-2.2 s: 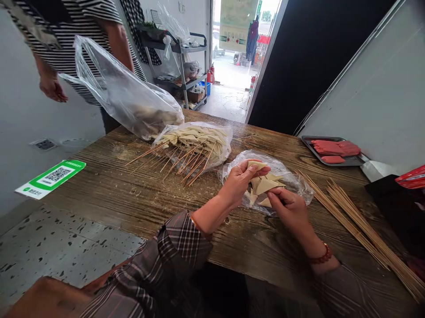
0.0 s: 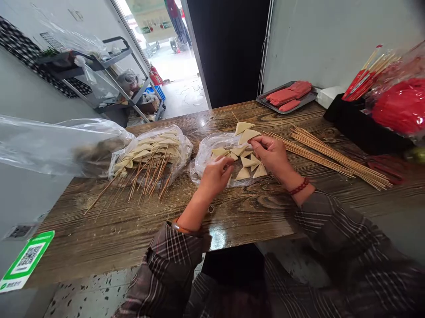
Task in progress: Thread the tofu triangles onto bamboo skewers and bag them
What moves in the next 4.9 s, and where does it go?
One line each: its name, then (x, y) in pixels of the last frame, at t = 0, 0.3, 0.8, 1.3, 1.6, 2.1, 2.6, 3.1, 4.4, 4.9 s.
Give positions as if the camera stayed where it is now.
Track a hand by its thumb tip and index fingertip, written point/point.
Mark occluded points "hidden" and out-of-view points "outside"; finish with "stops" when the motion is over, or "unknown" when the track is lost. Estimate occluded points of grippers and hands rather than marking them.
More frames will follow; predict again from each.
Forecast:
bamboo skewer: (248, 135) (247, 136) (246, 137) (241, 147) (233, 164) stops
tofu triangle: (249, 135) (246, 136) (245, 136) (240, 147) (231, 163) stops
tofu triangle: (243, 127) (242, 127) (240, 128) (234, 138) (221, 158) stops
tofu triangle: hidden hidden (237, 151) (211, 154) (196, 149) (196, 150) (196, 150) (197, 150) (202, 151) (204, 152)
left hand: (232, 166)/(236, 163) (245, 169)/(250, 161) (242, 168)/(241, 164) (203, 151)/(200, 150) (194, 149)/(193, 147) (194, 151)/(195, 142) (194, 151)/(194, 145) (194, 150)/(195, 142) (200, 146)/(203, 145) (203, 147)/(206, 148)
right hand: (251, 143)/(248, 146) (250, 142)/(245, 146) (249, 144)/(245, 147) (243, 154)/(241, 157) (236, 169)/(233, 171) stops

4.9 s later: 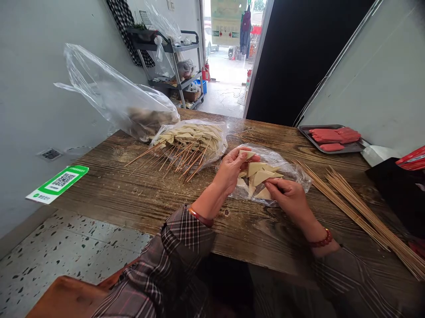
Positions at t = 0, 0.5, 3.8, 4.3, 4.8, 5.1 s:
bamboo skewer: (264, 178) (263, 178) (203, 137) (189, 136) hidden hidden
tofu triangle: (262, 176) (261, 176) (198, 135) (186, 135) hidden hidden
tofu triangle: (254, 168) (254, 168) (190, 134) (180, 134) hidden hidden
tofu triangle: (248, 155) (248, 155) (183, 133) (174, 133) hidden hidden
right hand: (267, 185)/(261, 186) (265, 184)/(261, 187) (206, 139)/(211, 146) (191, 140)/(194, 141) (214, 125)/(219, 126) (302, 146)/(302, 146)

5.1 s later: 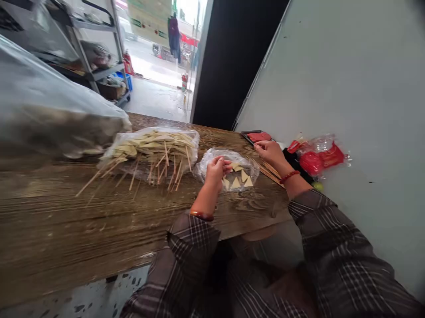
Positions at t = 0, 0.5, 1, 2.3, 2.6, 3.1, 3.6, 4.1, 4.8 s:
bamboo skewer: hidden hidden hidden (280, 146) (271, 151) (258, 154) (238, 163) (234, 165) (235, 166)
tofu triangle: hidden hidden hidden hidden hidden (234, 162) (226, 157) stops
left hand: (225, 158)/(225, 158) (223, 157)/(222, 157) (223, 157)/(222, 157) (236, 174)/(234, 171) (241, 188)/(238, 183) (240, 167)/(234, 163) (226, 158)/(222, 155) stops
right hand: (257, 147)/(255, 148) (264, 169)/(261, 168) (265, 165)/(262, 166) (283, 152)/(275, 146) (274, 154)/(265, 148) (260, 159)/(253, 152) (240, 168)/(233, 164) (238, 175)/(229, 166) (240, 174)/(231, 165)

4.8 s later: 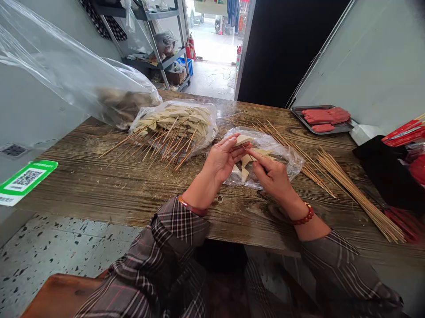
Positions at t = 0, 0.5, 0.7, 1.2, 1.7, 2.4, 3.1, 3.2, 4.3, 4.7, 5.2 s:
tofu triangle: (243, 140) (243, 139) (244, 139) (247, 140) (242, 143) (248, 145) (250, 145) (249, 145) (250, 147) (251, 148) (243, 141)
left hand: (237, 139)/(241, 133) (237, 140)/(241, 133) (238, 140)/(241, 134) (246, 142)/(243, 136) (237, 132)/(244, 135) (251, 143)/(250, 137) (249, 139)/(251, 140) (249, 139)/(251, 139) (250, 141)/(254, 145) (251, 143)/(254, 146) (242, 136)/(245, 138)
right hand: (254, 164)/(245, 150) (254, 164)/(246, 150) (254, 164)/(246, 150) (255, 162)/(246, 148) (254, 163)/(245, 151) (253, 163)/(246, 154) (252, 163)/(245, 153) (252, 163)/(244, 152) (251, 160)/(246, 158) stops

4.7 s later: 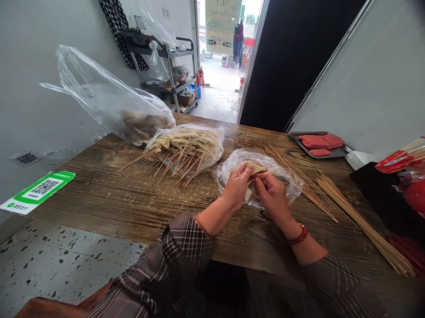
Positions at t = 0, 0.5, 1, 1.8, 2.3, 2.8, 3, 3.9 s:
bamboo skewer: (256, 176) (252, 175) (280, 160) (274, 163) (274, 164) (267, 168) (257, 174) (251, 178)
tofu triangle: (257, 169) (249, 162) (279, 158) (272, 160) (273, 160) (266, 164) (256, 172) (250, 176)
tofu triangle: hidden hidden hidden hidden (252, 166) (241, 160) (239, 158) (235, 156)
left hand: (257, 165)/(260, 167) (249, 158)/(251, 160) (251, 161)/(254, 158) (249, 168)/(250, 168) (250, 174)/(251, 174) (243, 161)/(240, 159) (237, 158)/(239, 154) (232, 156)/(236, 151)
right hand: (255, 179)/(252, 179) (255, 181)/(250, 180) (280, 166)/(276, 167) (274, 168)/(269, 171) (274, 167)/(269, 171) (271, 172)/(266, 174) (261, 179)/(257, 180) (256, 184)/(251, 184)

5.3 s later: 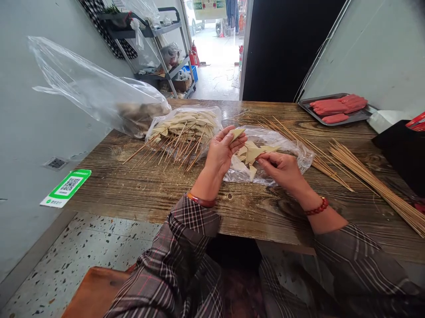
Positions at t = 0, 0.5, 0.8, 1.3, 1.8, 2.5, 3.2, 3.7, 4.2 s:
bamboo skewer: (254, 155) (254, 155) (254, 155) (255, 156) (255, 156) (254, 155) (248, 153) (253, 153) (281, 136)
tofu triangle: (252, 153) (252, 152) (253, 152) (253, 152) (253, 152) (253, 152) (245, 149) (250, 152) (281, 134)
tofu triangle: (237, 133) (241, 134) (242, 134) (240, 134) (243, 136) (246, 139) (241, 137) (247, 139) (278, 119)
left hand: (235, 132)/(236, 127) (239, 133)/(239, 128) (241, 134)/(241, 129) (240, 131)/(243, 129) (242, 133)/(245, 134) (246, 137)/(249, 138) (241, 133)/(248, 135) (248, 135)/(254, 138) (229, 124)/(243, 128)
right hand: (260, 161)/(254, 161) (259, 160)/(253, 161) (258, 160)/(253, 161) (258, 162)/(254, 162) (258, 162)/(255, 162) (257, 161)/(254, 162) (255, 160)/(250, 160) (256, 158)/(251, 161) (279, 145)/(276, 154)

